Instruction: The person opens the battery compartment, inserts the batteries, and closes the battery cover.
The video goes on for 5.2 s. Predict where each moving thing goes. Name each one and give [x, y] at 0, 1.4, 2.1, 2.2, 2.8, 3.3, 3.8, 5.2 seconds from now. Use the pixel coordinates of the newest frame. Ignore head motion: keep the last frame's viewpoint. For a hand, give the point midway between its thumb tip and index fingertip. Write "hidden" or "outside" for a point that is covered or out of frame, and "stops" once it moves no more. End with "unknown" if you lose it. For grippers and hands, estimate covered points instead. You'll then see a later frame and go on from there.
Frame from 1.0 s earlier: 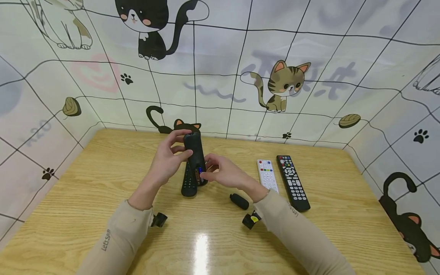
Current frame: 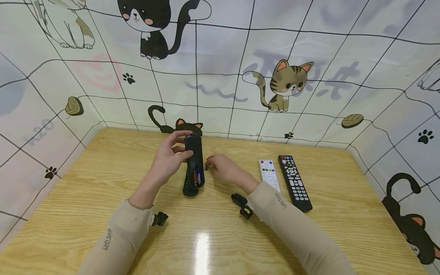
black remote control: [195, 160] [200, 162] [201, 162] [201, 162] [202, 162] [200, 162] [201, 162] [208, 164]
blue battery: [199, 176] [205, 178] [207, 178] [207, 178] [209, 176] [209, 174] [209, 174] [217, 178]
blue battery: [207, 167] [223, 165] [221, 168] [219, 170] [216, 175] [213, 179] [208, 179] [214, 180]
right hand: [211, 167] [225, 166] [223, 169] [222, 171] [218, 176] [214, 183] [212, 186] [217, 173]

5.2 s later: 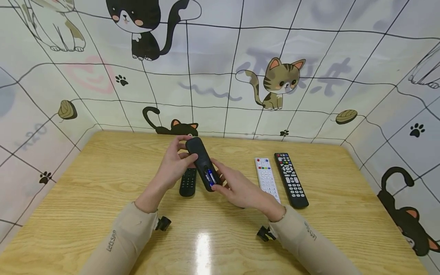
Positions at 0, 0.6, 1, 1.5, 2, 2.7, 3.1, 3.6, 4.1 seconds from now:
black remote control: [203, 163] [205, 164] [205, 165] [204, 166] [204, 168] [204, 169] [206, 170] [208, 171] [211, 172]
blue battery: [212, 177] [213, 177] [213, 178] [210, 181] [211, 182] [210, 183] [212, 184] [214, 186] hidden
blue battery: [210, 180] [211, 179] [210, 180] [207, 182] [207, 184] [208, 185] [209, 186] [211, 187] [211, 188]
black battery cover: [238, 202] [238, 202] [238, 202] [238, 202] [237, 200] [236, 198] [232, 195] [225, 191] [219, 189]
left hand: [196, 147] [199, 147] [200, 147] [200, 148] [201, 150] [201, 151] [203, 151] [206, 153] [208, 153]
right hand: [213, 172] [214, 172] [214, 174] [229, 186] [236, 198] [234, 194] [231, 191] [225, 187] [222, 185]

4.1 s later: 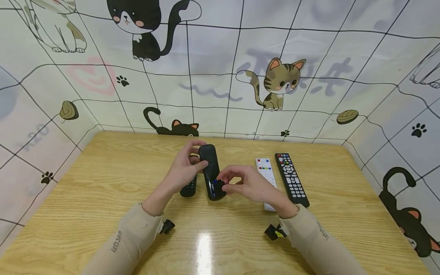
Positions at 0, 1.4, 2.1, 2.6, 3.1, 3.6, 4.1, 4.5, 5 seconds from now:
black remote control: [211, 172] [214, 173] [216, 173] [215, 171] [216, 166] stops
black battery cover: [219, 189] [217, 185] [220, 187] [219, 185] [221, 181] [225, 181] [225, 181] hidden hidden
left hand: [209, 153] [212, 154] [214, 154] [211, 153] [212, 150] [215, 150] [217, 152] stops

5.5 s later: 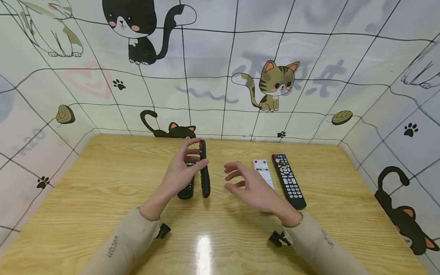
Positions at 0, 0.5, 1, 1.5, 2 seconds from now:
black remote control: [205, 169] [182, 168] [167, 170] [164, 175] [164, 178]
left hand: [208, 150] [189, 147] [175, 151] [174, 157] [175, 162]
right hand: [227, 177] [244, 175] [258, 175] [264, 174] [266, 175]

